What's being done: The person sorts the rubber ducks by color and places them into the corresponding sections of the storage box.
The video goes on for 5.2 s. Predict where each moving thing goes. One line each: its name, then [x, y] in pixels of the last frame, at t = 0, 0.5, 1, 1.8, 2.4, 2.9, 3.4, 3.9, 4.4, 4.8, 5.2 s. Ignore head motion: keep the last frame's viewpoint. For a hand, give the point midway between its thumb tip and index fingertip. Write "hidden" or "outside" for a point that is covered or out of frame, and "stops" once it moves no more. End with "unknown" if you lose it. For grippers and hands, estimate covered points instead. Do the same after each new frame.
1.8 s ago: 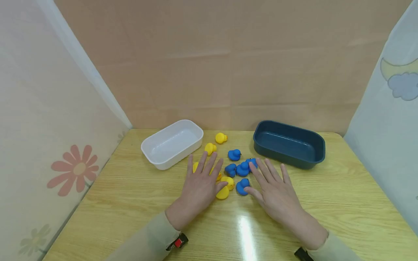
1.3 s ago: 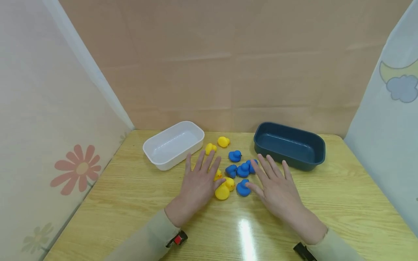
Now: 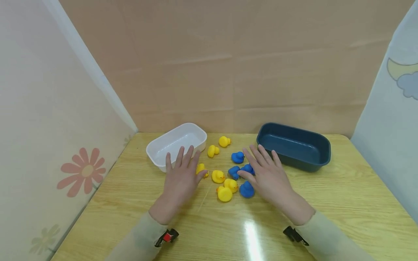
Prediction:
white plastic tub: [177, 145] [177, 145] [177, 145] [177, 145] [176, 148] [176, 148] [179, 144] [185, 142] [194, 144] [202, 145] [201, 144]
yellow rubber duck: [213, 151] [213, 151] [213, 151] [213, 151] [213, 151] [213, 151] [213, 151] [212, 154] [218, 160] [224, 167] [224, 167]
left hand: [206, 163] [196, 162] [184, 159] [167, 157] [160, 158] [159, 157] [157, 151] [161, 148] [168, 145] [175, 144] [175, 143]
right hand: [246, 162] [240, 160] [229, 156] [210, 152] [204, 148] [202, 150] [205, 151] [210, 154] [217, 160] [223, 166] [222, 166]

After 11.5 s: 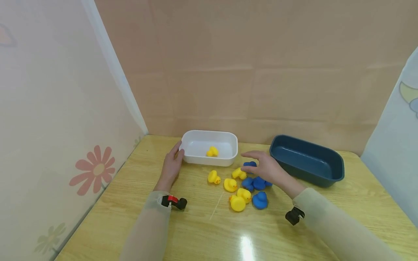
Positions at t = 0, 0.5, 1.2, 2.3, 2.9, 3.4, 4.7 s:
yellow rubber duck: [239, 173] [239, 173] [238, 173] [238, 168] [240, 162] [240, 155] [227, 151]

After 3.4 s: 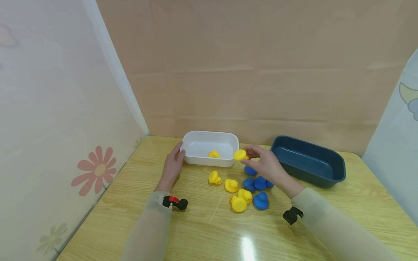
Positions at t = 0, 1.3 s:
yellow rubber duck: [240, 155] [228, 151]
right hand: [246, 156] [234, 146]

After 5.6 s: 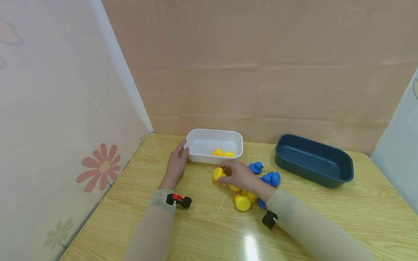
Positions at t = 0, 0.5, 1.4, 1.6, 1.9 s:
yellow rubber duck: [219, 174] [224, 163] [233, 143] stops
right hand: [220, 175] [226, 164] [236, 144] stops

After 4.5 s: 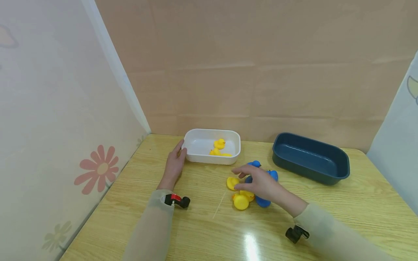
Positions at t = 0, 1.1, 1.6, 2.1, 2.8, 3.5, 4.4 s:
yellow rubber duck: [233, 183] [233, 183] [233, 181] [234, 172] [237, 155] [235, 145] [230, 142]
right hand: [237, 181] [238, 184] [238, 181] [239, 172] [242, 155] [239, 145] [237, 142]

